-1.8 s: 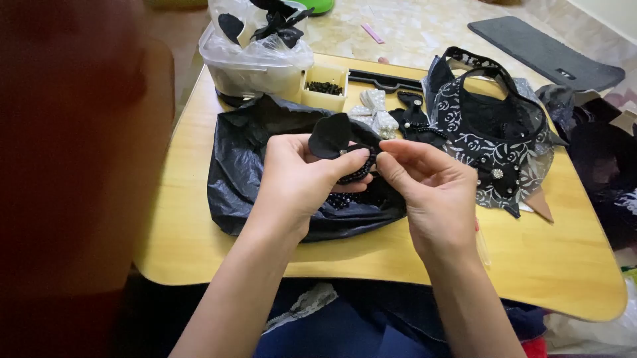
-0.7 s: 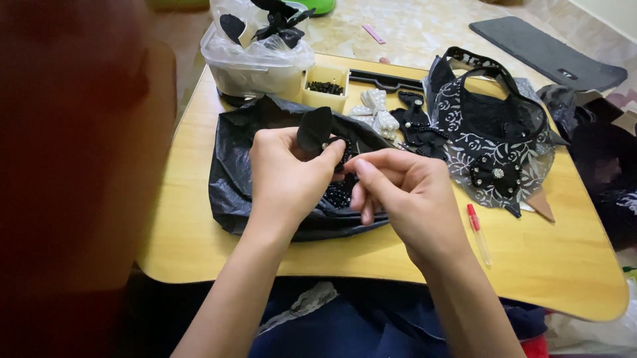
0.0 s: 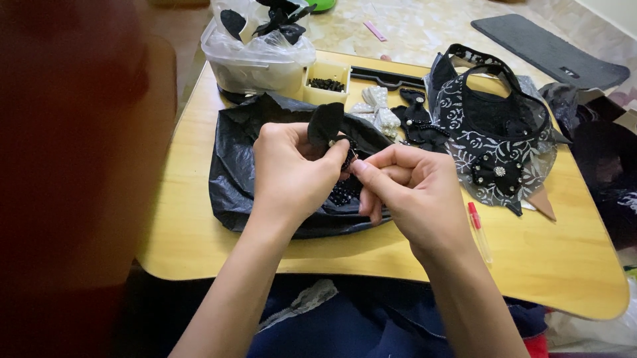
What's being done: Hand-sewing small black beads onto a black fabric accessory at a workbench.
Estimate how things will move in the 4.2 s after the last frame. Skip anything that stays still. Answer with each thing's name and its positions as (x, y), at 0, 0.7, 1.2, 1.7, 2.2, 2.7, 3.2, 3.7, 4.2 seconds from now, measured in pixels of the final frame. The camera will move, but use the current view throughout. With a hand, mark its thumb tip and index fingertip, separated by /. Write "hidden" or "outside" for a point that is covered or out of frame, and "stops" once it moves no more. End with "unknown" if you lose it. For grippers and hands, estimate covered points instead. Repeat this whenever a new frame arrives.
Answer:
black fabric bow with beaded edge: (329, 134) (332, 133) (336, 132) (339, 130) (338, 130) (336, 129) (335, 128) (339, 133) (357, 155)
threaded sewing needle: (354, 155) (357, 150) (361, 148) (362, 146) (365, 145) (364, 145) (363, 144) (368, 143) (369, 161)
left hand: (345, 143)/(335, 166) (347, 144)/(342, 168) (351, 141)/(336, 165) (353, 138)/(356, 143) (353, 137)/(359, 135) (353, 137)/(356, 136) (353, 137)/(355, 135) (356, 140)/(357, 142) (363, 167)/(343, 180)
right hand: (352, 164)/(357, 179) (356, 159)/(355, 175) (359, 156)/(357, 174) (360, 155)/(358, 171) (362, 153)/(358, 169) (361, 154)/(359, 168) (361, 152)/(359, 168) (364, 150)/(362, 168) (374, 154)/(370, 154)

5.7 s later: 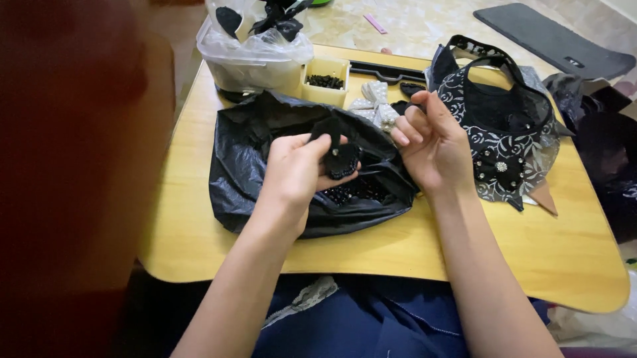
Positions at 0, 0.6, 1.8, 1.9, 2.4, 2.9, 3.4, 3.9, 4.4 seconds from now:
black fabric bow with beaded edge: (335, 151) (333, 148) (324, 133) (324, 133) (320, 136) (314, 135) (298, 129) (312, 132) (374, 144)
left hand: (329, 135)/(346, 143) (318, 135)/(343, 138) (326, 135)/(328, 134) (317, 134)/(318, 133) (329, 136)/(324, 133) (321, 134)/(319, 132) (302, 132)/(297, 128) (322, 133)/(317, 131) (371, 156)/(368, 147)
right hand: (438, 93)/(418, 95) (435, 97)/(408, 100) (441, 120)/(430, 112) (441, 119)/(431, 112) (427, 122)/(417, 116) (428, 116)/(416, 112) (421, 115)/(409, 113) (450, 104)/(442, 96) (445, 99)/(442, 95)

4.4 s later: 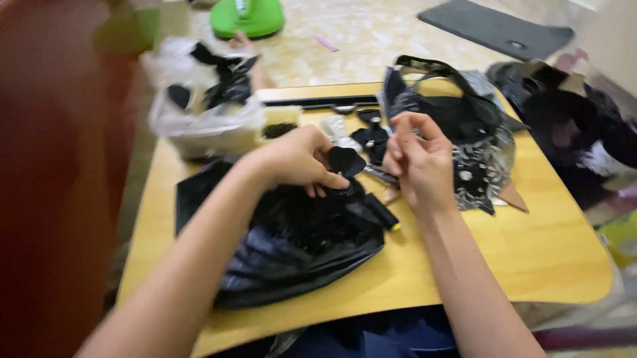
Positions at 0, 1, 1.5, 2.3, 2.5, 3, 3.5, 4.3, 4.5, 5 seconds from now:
black fabric bow with beaded edge: (344, 171) (359, 187) (320, 176) (302, 154) (302, 152) (312, 163) (316, 162) (276, 128) (280, 130) (288, 133)
threaded sewing needle: hidden (393, 127) (389, 128) (387, 129) (388, 128) (389, 129) (390, 129) (371, 134) (373, 135) (380, 131)
left hand: (343, 184)/(340, 175) (358, 200)/(353, 189) (319, 187)/(330, 174) (307, 163)/(315, 155) (306, 164)/(315, 154) (312, 173)/(319, 163) (315, 173)/(323, 162) (277, 144)/(281, 138) (282, 146)/(287, 138) (290, 148)/(294, 143)
right hand: (400, 120)/(397, 117) (400, 128)/(392, 128) (397, 130)/(389, 128) (395, 132)/(387, 130) (396, 131)/(387, 128) (396, 132)/(388, 130) (397, 131)/(389, 129) (376, 136)/(369, 137) (379, 137)/(372, 137) (386, 135)/(380, 133)

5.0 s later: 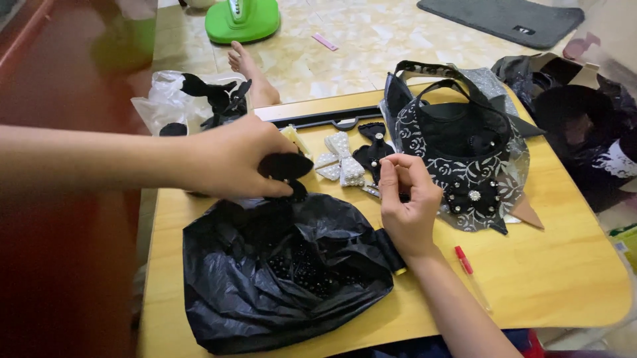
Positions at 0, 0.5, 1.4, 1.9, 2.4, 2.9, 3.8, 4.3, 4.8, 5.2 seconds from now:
black fabric bow with beaded edge: (286, 174) (285, 171) (336, 164) (324, 175) (315, 185) (316, 184) (290, 178) (273, 175) (264, 180) (281, 174)
left hand: (288, 191)/(292, 181) (291, 189)/(294, 177) (339, 192)/(334, 173) (323, 193)/(322, 179) (313, 206)/(317, 191) (313, 206)/(318, 190) (288, 197)/(286, 188) (268, 193)/(266, 186) (260, 198)/(257, 190) (274, 191)/(276, 173)
right hand: (388, 163)/(382, 161) (383, 164)/(378, 164) (431, 157)/(423, 154) (426, 154)/(420, 151) (429, 155)/(424, 156) (439, 156)/(434, 158) (413, 158)/(404, 158) (392, 167)/(383, 170) (389, 168)/(380, 169) (397, 164)/(388, 167)

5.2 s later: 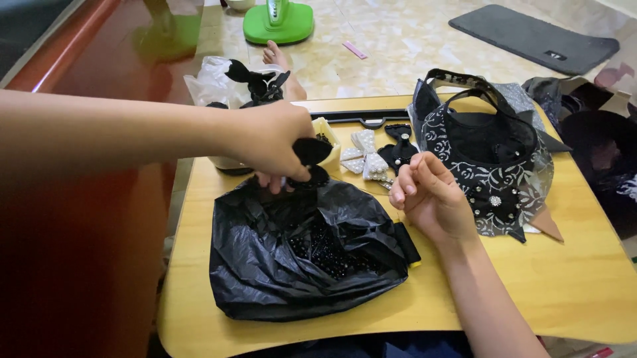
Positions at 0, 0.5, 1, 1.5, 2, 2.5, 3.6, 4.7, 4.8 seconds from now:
black fabric bow with beaded edge: (312, 161) (312, 171) (277, 142) (290, 143) (323, 160) (316, 155) (308, 149) (327, 160) (329, 161)
left hand: (305, 175)/(306, 161) (308, 187)/(312, 169) (273, 161)/(259, 159) (286, 163)/(271, 161) (315, 172)/(316, 164) (307, 165)/(312, 156) (297, 158)/(300, 150) (320, 170)/(319, 163) (322, 166)/(323, 161)
right hand: (422, 165)/(413, 166) (431, 161)/(424, 159) (413, 156)/(407, 154) (427, 148)/(419, 150) (416, 147)/(411, 145) (403, 149)/(397, 148) (402, 146)/(394, 142) (417, 146)/(411, 145) (416, 145)/(409, 144)

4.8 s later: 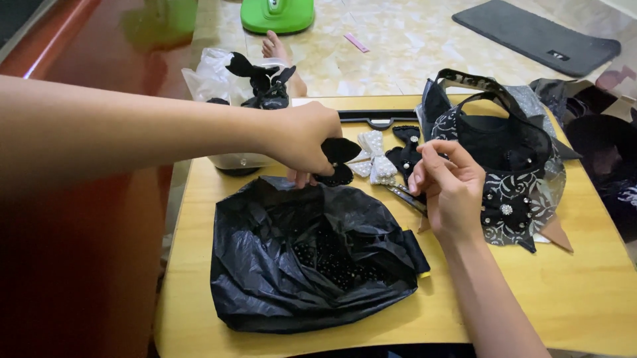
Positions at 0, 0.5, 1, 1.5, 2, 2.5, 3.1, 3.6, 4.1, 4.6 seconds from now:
black fabric bow with beaded edge: (337, 161) (346, 163) (390, 163) (412, 164) (401, 164) (312, 179) (339, 202) (347, 200) (350, 196) (348, 203)
left hand: (330, 166)/(331, 161) (339, 171)/(340, 163) (385, 174)/(383, 167) (406, 181)/(397, 177) (402, 181)/(399, 171) (305, 190)/(307, 179) (310, 208)/(310, 187) (303, 211)/(322, 210) (327, 233)/(340, 227) (351, 251)/(353, 241)
right hand: (427, 147)/(421, 145) (444, 143)/(437, 143) (488, 154)/(481, 154) (473, 171)/(472, 168) (472, 175)/(469, 172) (392, 177)/(384, 182) (356, 195)/(361, 205) (369, 198)/(368, 208) (376, 196)/(376, 207) (374, 197)/(372, 206)

